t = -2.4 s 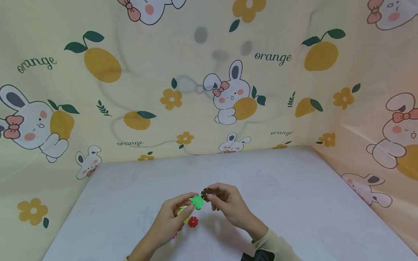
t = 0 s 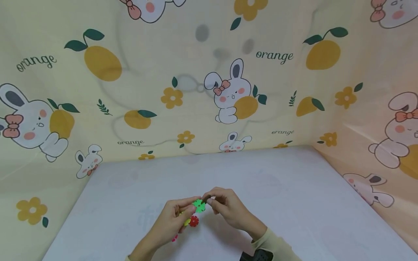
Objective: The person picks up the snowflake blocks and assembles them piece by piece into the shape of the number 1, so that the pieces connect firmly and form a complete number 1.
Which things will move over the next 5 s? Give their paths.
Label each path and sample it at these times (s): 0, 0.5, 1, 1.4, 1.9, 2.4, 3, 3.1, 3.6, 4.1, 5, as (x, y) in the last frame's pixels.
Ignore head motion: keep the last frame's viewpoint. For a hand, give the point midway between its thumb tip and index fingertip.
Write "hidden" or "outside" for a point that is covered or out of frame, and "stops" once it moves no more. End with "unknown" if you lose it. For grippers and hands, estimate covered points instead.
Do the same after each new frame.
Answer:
multicolored snowflake block chain: (193, 212) (190, 214) (190, 215) (189, 214) (186, 213) (178, 209) (171, 205) stops
brown snowflake block: (206, 199) (205, 198) (201, 201) (201, 201) (198, 203) (192, 197) (185, 193) stops
left hand: (204, 203) (203, 203) (206, 206) (205, 205) (204, 208) (198, 203) (191, 199) stops
right hand: (208, 200) (209, 197) (207, 199) (206, 199) (203, 202) (206, 195) (199, 215) (198, 216) (195, 207) stops

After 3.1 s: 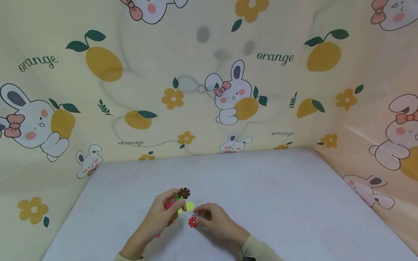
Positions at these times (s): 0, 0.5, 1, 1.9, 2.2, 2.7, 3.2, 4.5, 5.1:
multicolored snowflake block chain: (170, 205) (170, 205) (170, 205) (172, 204) (171, 204) (169, 203) (170, 205) (179, 211) (180, 212)
brown snowflake block: (184, 193) (184, 193) (184, 193) (185, 194) (184, 193) (182, 192) (184, 193) (193, 200) (194, 204)
yellow snowflake block: (189, 207) (189, 207) (189, 207) (192, 207) (193, 205) (202, 195) (209, 189) (204, 196) (202, 199)
left hand: (190, 199) (190, 198) (190, 199) (191, 198) (190, 198) (189, 197) (190, 196) (199, 204) (202, 207)
right hand: (198, 217) (195, 208) (193, 204) (195, 206) (197, 204) (205, 194) (213, 186) (208, 193) (208, 195)

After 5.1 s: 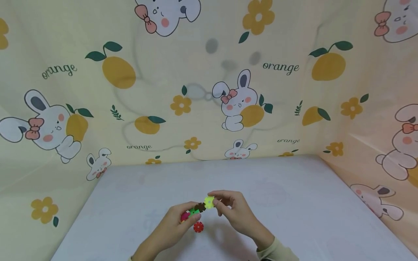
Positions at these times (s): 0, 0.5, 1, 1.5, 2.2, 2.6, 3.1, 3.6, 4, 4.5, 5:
multicolored snowflake block chain: (187, 215) (187, 216) (188, 216) (188, 216) (181, 211) (175, 209) (176, 209) (177, 211) (178, 211) (180, 212) (184, 214)
brown snowflake block: (201, 207) (201, 208) (201, 208) (201, 209) (194, 201) (189, 197) (190, 198) (191, 199) (191, 200) (193, 201) (197, 204)
yellow snowflake block: (209, 202) (209, 204) (209, 204) (208, 205) (201, 195) (195, 191) (196, 191) (197, 192) (197, 193) (199, 194) (204, 199)
red snowflake block: (199, 227) (199, 227) (199, 227) (199, 227) (199, 227) (199, 227) (199, 227) (200, 228) (206, 214) (211, 200) (216, 193)
left hand: (208, 211) (208, 210) (208, 210) (208, 210) (202, 205) (197, 201) (198, 201) (198, 202) (198, 202) (201, 197) (205, 203)
right hand: (214, 199) (213, 199) (212, 201) (212, 201) (212, 198) (206, 211) (200, 226) (203, 228) (209, 210) (214, 196) (220, 190)

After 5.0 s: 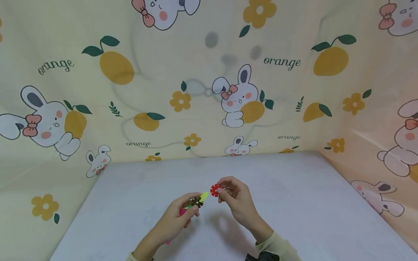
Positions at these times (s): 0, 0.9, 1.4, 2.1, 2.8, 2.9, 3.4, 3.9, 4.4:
multicolored snowflake block chain: (184, 211) (186, 211) (185, 211) (184, 212) (178, 212) (175, 210) (173, 206) stops
brown snowflake block: (197, 202) (197, 203) (195, 205) (194, 205) (183, 191) (180, 189) (175, 187) stops
yellow snowflake block: (204, 196) (205, 199) (203, 201) (203, 201) (187, 186) (183, 184) (179, 181) stops
red snowflake block: (216, 191) (212, 192) (210, 195) (209, 196) (192, 178) (188, 176) (183, 172) stops
left hand: (205, 200) (207, 204) (206, 203) (206, 202) (191, 187) (187, 185) (183, 182) stops
right hand: (220, 187) (218, 190) (215, 193) (213, 194) (215, 190) (211, 192) (197, 196) (186, 210) (187, 214)

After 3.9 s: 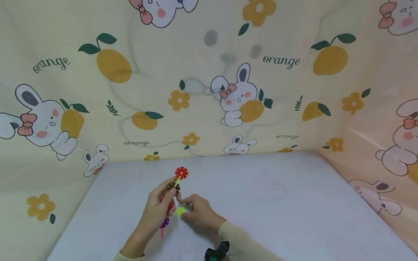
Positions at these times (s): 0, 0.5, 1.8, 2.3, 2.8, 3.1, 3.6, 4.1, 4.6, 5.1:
multicolored snowflake block chain: (170, 207) (171, 206) (179, 212) (176, 208) (178, 207) stops
brown snowflake block: (174, 187) (174, 187) (181, 192) (182, 195) (185, 199) stops
yellow snowflake block: (177, 181) (177, 181) (184, 186) (188, 190) (193, 194) (194, 195) (194, 198) stops
red snowflake block: (182, 173) (181, 172) (188, 178) (193, 183) (199, 189) (200, 189) (201, 192) (202, 196) stops
yellow snowflake block: (182, 212) (184, 213) (210, 184) (210, 183) (211, 185) (211, 186) (209, 188) (209, 192) stops
left hand: (181, 182) (181, 181) (190, 185) (193, 191) (198, 194) (199, 195) (198, 198) stops
right hand: (185, 209) (186, 213) (212, 182) (215, 180) (217, 181) (216, 183) (215, 185) (214, 188) stops

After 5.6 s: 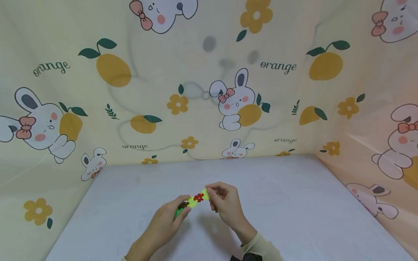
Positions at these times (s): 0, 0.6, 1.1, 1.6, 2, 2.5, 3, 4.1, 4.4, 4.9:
multicolored snowflake block chain: (179, 212) (180, 213) (184, 215) (192, 217) (197, 213) (203, 209) (207, 209) (209, 212) (210, 213) (211, 218)
brown snowflake block: (184, 205) (186, 207) (189, 207) (196, 209) (200, 204) (207, 200) (210, 200) (211, 204) (211, 205) (211, 210)
yellow snowflake block: (192, 202) (195, 203) (195, 201) (199, 200) (205, 196) (211, 192) (214, 192) (212, 196) (213, 197) (211, 202)
red snowflake block: (199, 197) (201, 196) (199, 193) (203, 192) (209, 188) (215, 185) (217, 185) (214, 190) (215, 190) (213, 195)
yellow snowflake block: (206, 194) (207, 191) (206, 186) (210, 185) (215, 183) (220, 179) (221, 178) (216, 183) (217, 184) (214, 188)
left hand: (197, 203) (200, 203) (200, 202) (202, 203) (203, 209) (207, 217) (210, 232) (212, 222) (212, 221) (214, 226)
right hand: (209, 189) (210, 186) (203, 187) (205, 189) (211, 187) (216, 183) (220, 180) (218, 185) (219, 185) (216, 191)

